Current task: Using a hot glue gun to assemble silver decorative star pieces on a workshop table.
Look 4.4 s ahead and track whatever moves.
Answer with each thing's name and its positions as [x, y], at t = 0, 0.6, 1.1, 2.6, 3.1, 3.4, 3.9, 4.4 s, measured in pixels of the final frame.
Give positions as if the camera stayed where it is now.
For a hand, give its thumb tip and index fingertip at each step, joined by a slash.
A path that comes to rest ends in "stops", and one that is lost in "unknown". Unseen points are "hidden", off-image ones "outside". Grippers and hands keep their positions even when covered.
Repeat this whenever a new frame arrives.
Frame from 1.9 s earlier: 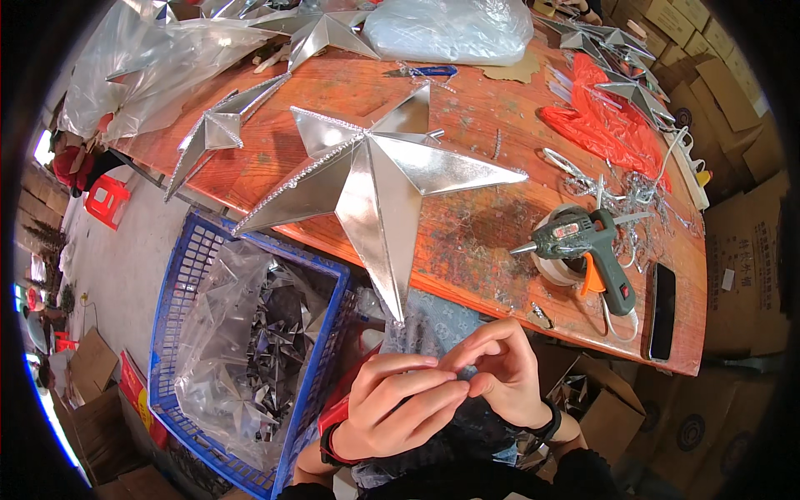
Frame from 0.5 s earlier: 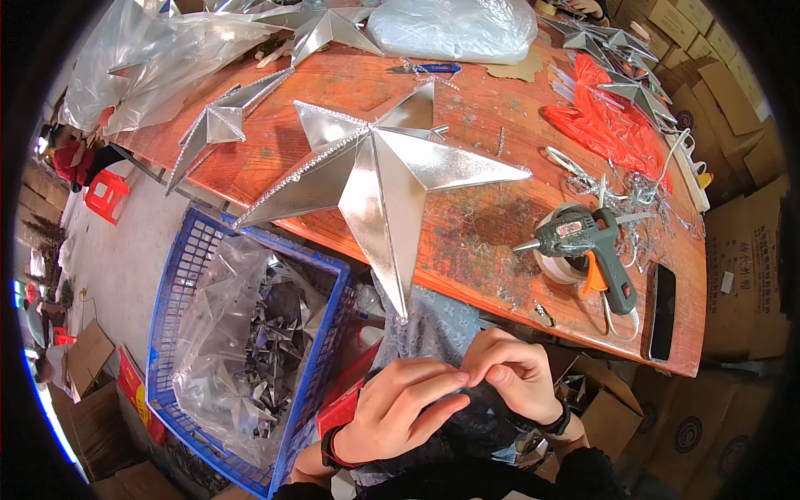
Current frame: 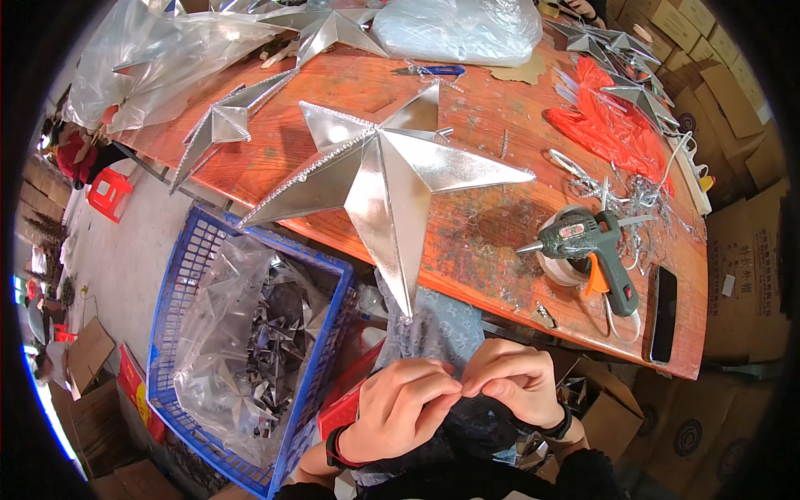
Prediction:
left hand: [449, 384]/[443, 381] [455, 389]/[456, 381] [442, 384]/[440, 386] [451, 396]/[445, 392] [445, 408]/[428, 405] [423, 399]/[403, 403] [295, 343]/[282, 344] [311, 334]/[312, 329]
right hand: [479, 392]/[462, 388] [476, 386]/[465, 385] [474, 388]/[462, 386] [475, 400]/[465, 392] [516, 364]/[490, 384] [517, 362]/[501, 372] [630, 311]/[624, 300] [617, 272]/[625, 257]

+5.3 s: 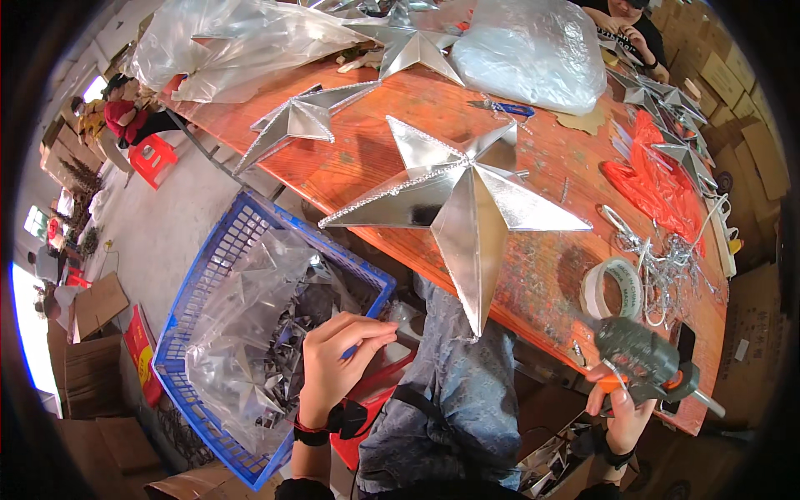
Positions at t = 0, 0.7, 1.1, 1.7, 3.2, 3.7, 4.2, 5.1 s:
green hot glue gun: [641, 356] [586, 370] [587, 368] [595, 367] [594, 270] [602, 178] [576, 161] [580, 167]
left hand: [385, 331]/[389, 327] [402, 345]/[394, 340] [401, 347]/[387, 341] [395, 342]/[381, 338] [375, 335]/[379, 326] [381, 336]/[387, 323] [383, 341]/[389, 331] [381, 343]/[388, 332]
right hand: [611, 391]/[608, 363] [563, 404]/[561, 378] [564, 399]/[564, 379] [575, 398]/[581, 366] [588, 315]/[590, 291] [602, 218]/[585, 243] [573, 198]/[573, 231] [577, 204]/[582, 250]

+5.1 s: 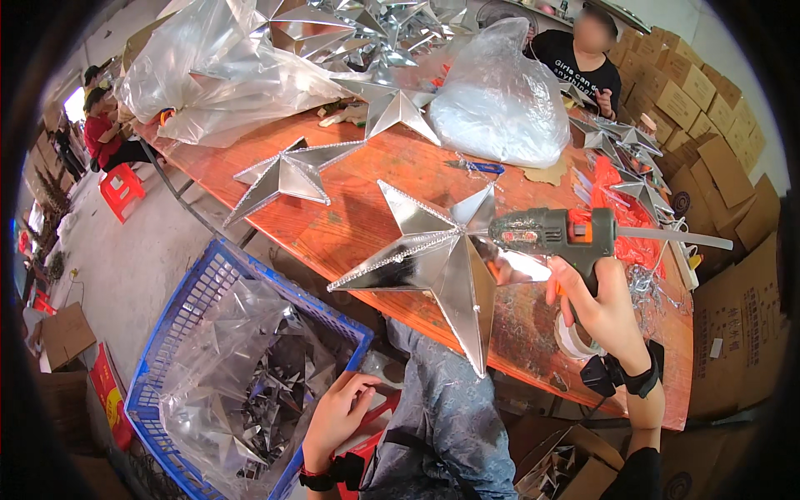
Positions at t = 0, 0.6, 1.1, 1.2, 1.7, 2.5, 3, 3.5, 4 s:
green hot glue gun: [559, 234] [562, 242] [568, 269] [578, 285] [608, 320] [596, 315] stops
silver bead string: hidden hidden hidden hidden [445, 388] [438, 403] [456, 418] [463, 427] [472, 433]
left hand: [374, 392]/[379, 382] [372, 392]/[377, 383] [376, 388]/[381, 380] [387, 388]/[393, 375] [452, 401]/[456, 387] [435, 421]/[434, 426] [479, 470]/[481, 465] outside/[476, 499] [427, 397]/[436, 387]
right hand: [554, 262]/[558, 297] [557, 270]/[563, 308] [564, 300]/[560, 309] [573, 318]/[568, 312] [611, 335]/[611, 334] [592, 392]/[584, 394] [514, 442]/[497, 434] [489, 483]/[474, 483] [499, 483]/[484, 491]

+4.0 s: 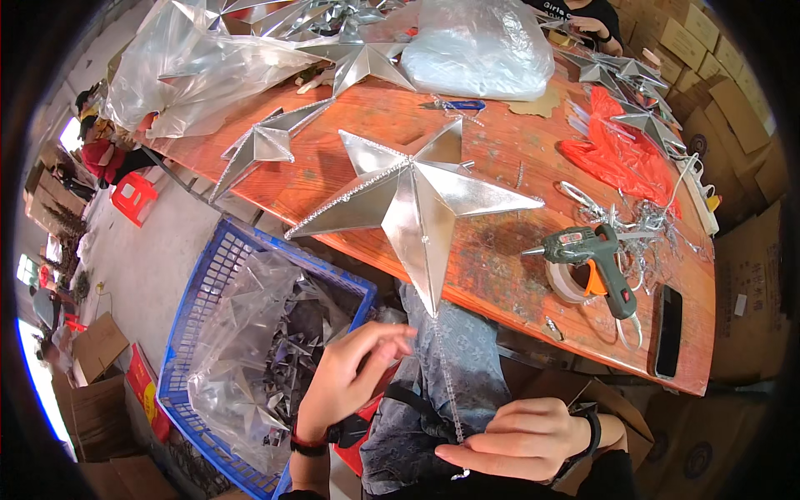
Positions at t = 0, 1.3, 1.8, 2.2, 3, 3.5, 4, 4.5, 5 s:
silver bead string: [449, 385] [458, 246] [441, 238] [438, 241] [436, 244] [437, 243] [433, 246] stops
left hand: [395, 343]/[409, 333] [422, 271]/[436, 305] [418, 347]/[405, 331] [389, 328]/[390, 324] [393, 334]/[381, 314] [370, 315]/[383, 311] [376, 289]/[392, 266] [391, 250]/[422, 221] [393, 249]/[421, 221]
right hand: [473, 444]/[449, 452] [493, 169]/[497, 155] [437, 165]/[441, 156] [427, 174]/[431, 167] [425, 178]/[429, 168] [424, 178]/[427, 165] [422, 180]/[426, 168] [419, 180]/[419, 167] [425, 175]/[429, 164]

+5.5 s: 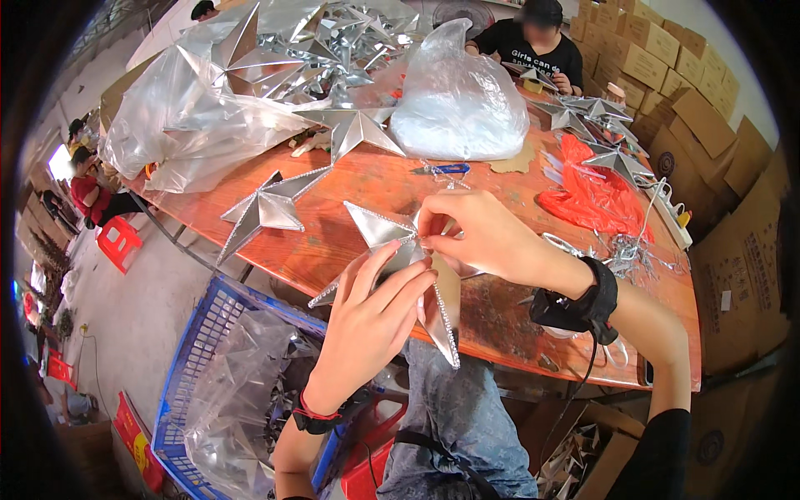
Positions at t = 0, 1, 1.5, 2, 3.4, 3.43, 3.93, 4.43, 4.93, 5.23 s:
left hand: [411, 302]/[429, 278] [410, 301]/[425, 276] [413, 301]/[425, 276] [415, 301]/[427, 277] [407, 303]/[431, 274] [405, 304]/[431, 274] [372, 350]/[378, 330] [314, 381]/[313, 370] [387, 325]/[385, 306] [392, 320]/[391, 312]
right hand: [430, 239]/[430, 231] [448, 243]/[443, 234] [447, 247]/[441, 240] [446, 243]/[439, 239] [485, 261]/[493, 241] [500, 274]/[511, 252] [484, 462]/[486, 455] [460, 451]/[461, 446] [456, 435]/[461, 436] [448, 448]/[446, 440]

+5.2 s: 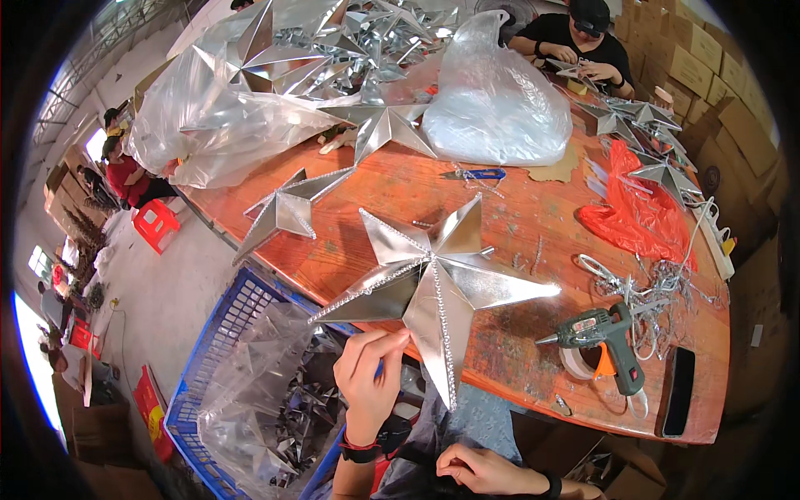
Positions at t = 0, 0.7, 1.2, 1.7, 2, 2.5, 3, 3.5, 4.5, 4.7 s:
left hand: [398, 341]/[396, 333] [259, 381]/[260, 378] [429, 448]/[439, 433] [467, 446]/[463, 430] [459, 438]/[453, 428] [446, 436]/[447, 433] [437, 431]/[440, 425] [429, 426]/[428, 422] [458, 351]/[406, 319] [460, 346]/[408, 317]
right hand: [442, 473]/[443, 465] [450, 472]/[453, 461] [482, 451]/[481, 451] [485, 447]/[466, 440] [483, 444]/[463, 436] [470, 452]/[457, 433] [460, 452]/[452, 426] [473, 440]/[465, 413] [485, 439]/[468, 434] [481, 442]/[465, 432]

